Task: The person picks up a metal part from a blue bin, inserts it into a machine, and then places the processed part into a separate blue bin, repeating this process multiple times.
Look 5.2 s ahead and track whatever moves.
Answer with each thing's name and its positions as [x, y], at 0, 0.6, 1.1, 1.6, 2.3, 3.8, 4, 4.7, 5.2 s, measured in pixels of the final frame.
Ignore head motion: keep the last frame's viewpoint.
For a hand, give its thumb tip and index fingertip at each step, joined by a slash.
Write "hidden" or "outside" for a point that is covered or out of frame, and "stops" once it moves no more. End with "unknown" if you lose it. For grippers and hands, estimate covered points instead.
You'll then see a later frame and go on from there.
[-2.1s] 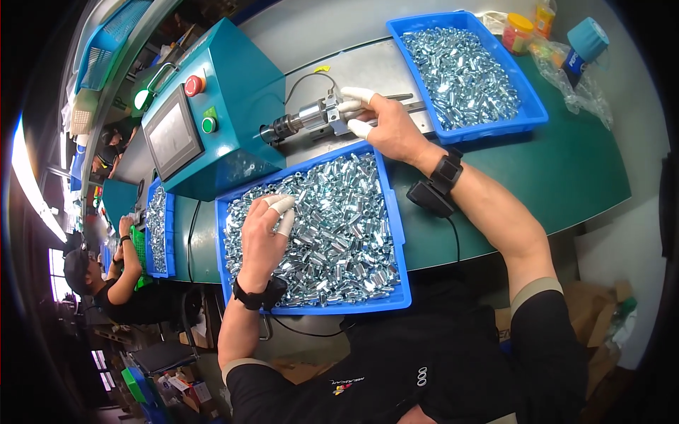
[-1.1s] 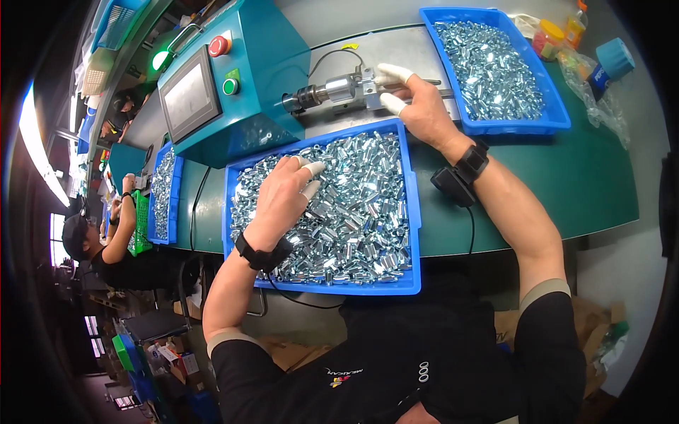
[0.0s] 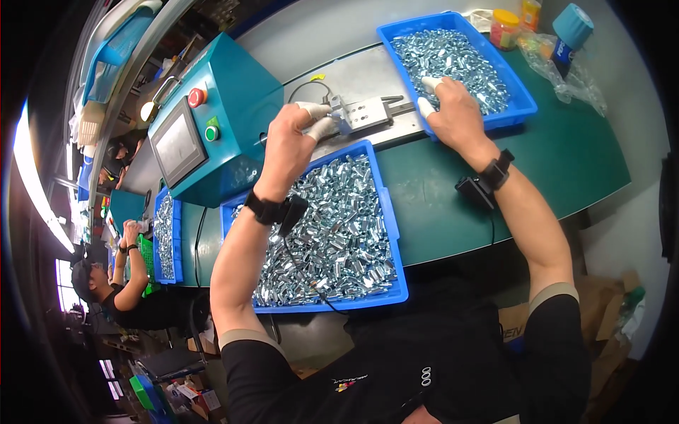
sliding metal fixture block: [352, 116] [352, 116] [344, 116] [337, 120] [336, 119] [353, 115] [353, 115] [344, 114] [334, 119]
small silver metal sleeve: hidden hidden hidden hidden [317, 219] [331, 105] [332, 108] hidden hidden
left hand: [330, 126]/[329, 112] [324, 114]/[326, 105] [320, 127]/[325, 112] [292, 206]/[290, 193] [311, 226]/[311, 215] [330, 110]/[328, 101] [329, 113]/[327, 106] [320, 134]/[327, 122] [295, 209]/[295, 197]
right hand: [424, 103]/[425, 84] [422, 103]/[423, 86] [360, 121]/[351, 94] [349, 128]/[339, 104] [348, 129]/[337, 101] [451, 90]/[456, 72] [449, 90]/[454, 71] [353, 125]/[345, 97] [346, 132]/[337, 106]

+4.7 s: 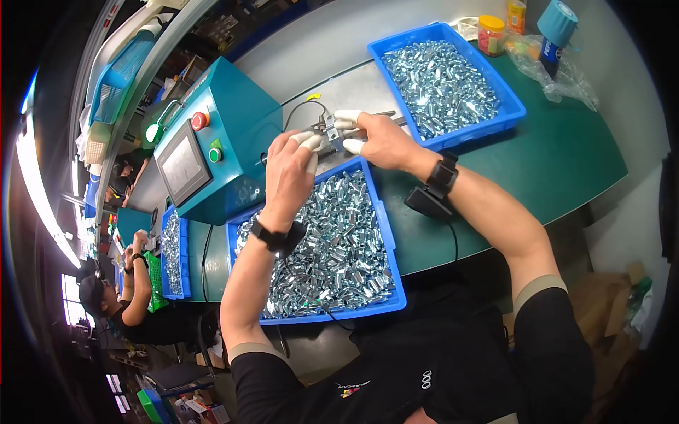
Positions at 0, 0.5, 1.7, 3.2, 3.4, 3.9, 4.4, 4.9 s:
small silver metal sleeve: hidden hidden [312, 242] [327, 125] [326, 127] hidden hidden hidden
left hand: [313, 154]/[319, 142] [294, 226]/[293, 215] [313, 249]/[312, 237] [325, 130]/[326, 121] [324, 131]/[326, 120] [319, 133]/[327, 129] [328, 137]/[331, 133] [299, 216]/[302, 203]
right hand: [344, 143]/[335, 116] [338, 150]/[328, 125] [324, 130]/[330, 117] [432, 106]/[435, 87] [431, 107]/[434, 88] [365, 131]/[358, 108] [349, 137]/[345, 111] [337, 146]/[329, 121]

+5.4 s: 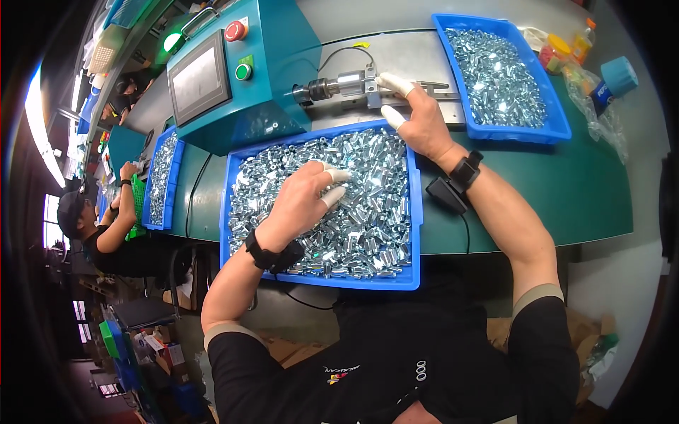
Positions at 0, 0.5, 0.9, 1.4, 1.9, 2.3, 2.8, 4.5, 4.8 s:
sliding metal fixture block: [375, 88] [372, 89] [396, 88] [396, 88] [396, 88] [396, 88] [390, 89] [377, 89] [388, 86]
small silver metal sleeve: hidden hidden [358, 155] [376, 101] [378, 76] hidden hidden hidden hidden
left hand: [341, 188]/[345, 176] [351, 165]/[342, 160] [355, 166]/[353, 157] [373, 112]/[375, 102] [373, 81]/[377, 74] [368, 80]/[373, 81] [371, 84]/[377, 83] [346, 182]/[350, 168] [349, 179]/[349, 170]
right hand: [387, 109]/[383, 76] [385, 105]/[382, 71] [374, 77]/[387, 49] [436, 72]/[447, 50] [497, 90]/[508, 71] [471, 89]/[480, 67] [400, 93]/[401, 70] [386, 104]/[383, 75] [386, 85]/[392, 60]

